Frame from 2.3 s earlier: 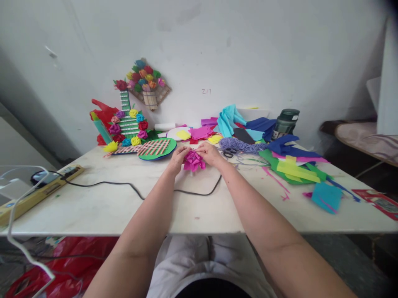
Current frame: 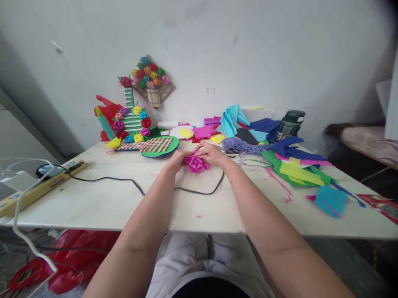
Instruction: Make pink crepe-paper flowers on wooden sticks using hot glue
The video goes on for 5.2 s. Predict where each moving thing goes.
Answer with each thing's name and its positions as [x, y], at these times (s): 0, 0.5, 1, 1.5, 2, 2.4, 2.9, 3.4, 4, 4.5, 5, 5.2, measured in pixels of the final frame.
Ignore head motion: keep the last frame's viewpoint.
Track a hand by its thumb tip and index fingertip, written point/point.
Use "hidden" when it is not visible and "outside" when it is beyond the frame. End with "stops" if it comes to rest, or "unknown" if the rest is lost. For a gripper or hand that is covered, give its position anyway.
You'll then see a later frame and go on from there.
pink crepe-paper flower: [197, 163] [195, 162] [197, 161] [198, 161] [198, 162] [199, 160] [199, 159] [198, 158] [195, 156] [191, 153] [188, 150] [187, 149]
thin wooden stick: hidden hidden hidden hidden hidden hidden hidden [199, 150] [200, 151] [215, 149] [243, 170] [243, 170]
left hand: [194, 153]/[194, 154] [193, 153]/[190, 155] [194, 150]/[191, 153] [195, 151]/[192, 156] [198, 152]/[193, 156] [196, 149]/[194, 154] [199, 157]/[195, 153] [197, 154]/[192, 151] [195, 153]/[191, 149] [192, 150]/[187, 146] [188, 148]/[183, 144] [187, 147]/[182, 144]
right hand: [198, 156]/[194, 158] [197, 156]/[194, 158] [199, 154]/[195, 156] [199, 153]/[196, 154] [199, 156]/[195, 155] [200, 154]/[198, 155] [201, 153]/[197, 153] [202, 151]/[201, 150] [206, 152]/[206, 151] [221, 150]/[220, 149] [206, 163]/[204, 155] [208, 158]/[209, 154]

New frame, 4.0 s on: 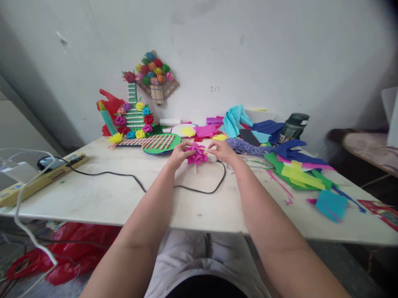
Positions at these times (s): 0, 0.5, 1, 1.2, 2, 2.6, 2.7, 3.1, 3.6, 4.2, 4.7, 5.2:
pink crepe-paper flower: [197, 155] [193, 151] [190, 148] [190, 148] [190, 150] [191, 151] [191, 151] [191, 151] [191, 151] [187, 147] [191, 148] [194, 151]
white hot glue gun: [210, 158] [210, 158] [201, 158] [205, 154] [214, 140] [207, 142] [206, 142] [206, 142] [207, 141] [217, 134] [202, 157] [208, 158]
thin wooden stick: [207, 149] [220, 148] [249, 170] [249, 170] [249, 170] [249, 170] [249, 170] [249, 170] [249, 170] [249, 170] [249, 170] [222, 148]
left hand: [198, 151]/[193, 148] [195, 148]/[190, 144] [191, 146]/[185, 142] [190, 145]/[185, 142] [190, 147]/[184, 144] [191, 147]/[185, 144] [191, 147]/[185, 144] [191, 147]/[186, 145] [191, 147]/[185, 145] [184, 144]/[180, 142] [187, 145]/[183, 142] [191, 148]/[187, 145]
right hand: [208, 151]/[209, 150] [223, 150]/[222, 149] [207, 162]/[206, 154] [210, 158]/[211, 154] [205, 150]/[211, 153] [203, 151]/[206, 151] [203, 151]/[206, 150] [203, 151]/[205, 147] [204, 150]/[206, 148] [209, 142]/[213, 144] [205, 161]/[202, 153] [227, 156]/[229, 154]

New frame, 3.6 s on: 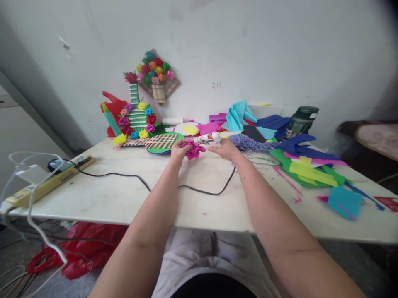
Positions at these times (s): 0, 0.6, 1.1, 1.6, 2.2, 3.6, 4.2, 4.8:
pink crepe-paper flower: [194, 149] [190, 146] [194, 147] [197, 149] [198, 150] [199, 153] [199, 156] [199, 159]
white hot glue gun: [210, 138] [220, 132] [206, 155] [213, 156] stops
thin wooden stick: [256, 168] [256, 168] [256, 168] [226, 146] [219, 137] [209, 145] [209, 148] [209, 152]
left hand: [194, 145]/[188, 143] [187, 143]/[183, 141] [190, 143]/[186, 140] [194, 146]/[190, 143] [195, 147]/[192, 144] [197, 149]/[193, 146] [199, 153]/[196, 149] [200, 156]/[198, 151]
right hand: [207, 148]/[209, 146] [212, 140]/[216, 142] [208, 159]/[205, 151] [231, 153]/[233, 151] [226, 141]/[224, 141] [215, 145]/[214, 146] [215, 147]/[214, 148] [217, 151]/[215, 150]

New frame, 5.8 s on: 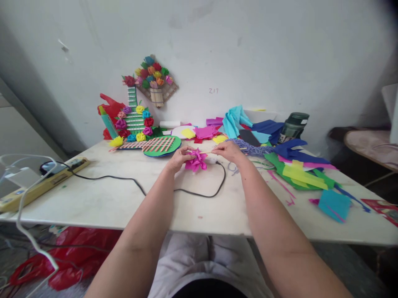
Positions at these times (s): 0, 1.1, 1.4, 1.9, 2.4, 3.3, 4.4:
thin wooden stick: [208, 153] [208, 152] [208, 152] [208, 151] [212, 145] [210, 143] [209, 139]
left hand: [196, 158]/[195, 151] [196, 156]/[196, 150] [196, 156]/[196, 150] [196, 155]/[194, 149] [194, 152]/[192, 146] [192, 148]/[191, 147] [195, 155]/[196, 146]

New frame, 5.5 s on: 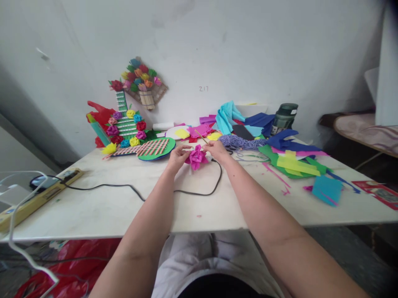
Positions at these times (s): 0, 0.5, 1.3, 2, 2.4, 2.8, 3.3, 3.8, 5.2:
left hand: [194, 152]/[192, 148] [196, 153]/[194, 149] [198, 154]/[195, 152] [197, 154]/[196, 152] [193, 156]/[196, 150] [191, 154]/[196, 152] [189, 147]/[196, 151] [192, 153]/[193, 153] [186, 147]/[183, 151]

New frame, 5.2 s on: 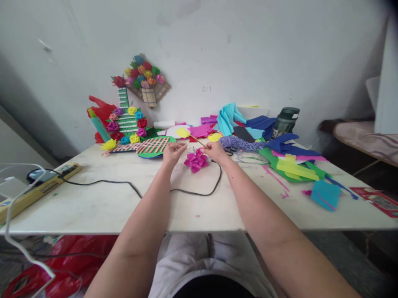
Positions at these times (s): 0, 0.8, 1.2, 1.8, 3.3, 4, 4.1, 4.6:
thin wooden stick: [198, 141] [197, 144] [194, 146] stops
left hand: [186, 147]/[184, 150] [195, 152]/[194, 155] [194, 154]/[192, 156] [193, 156]/[192, 151] [196, 154]/[193, 156] stops

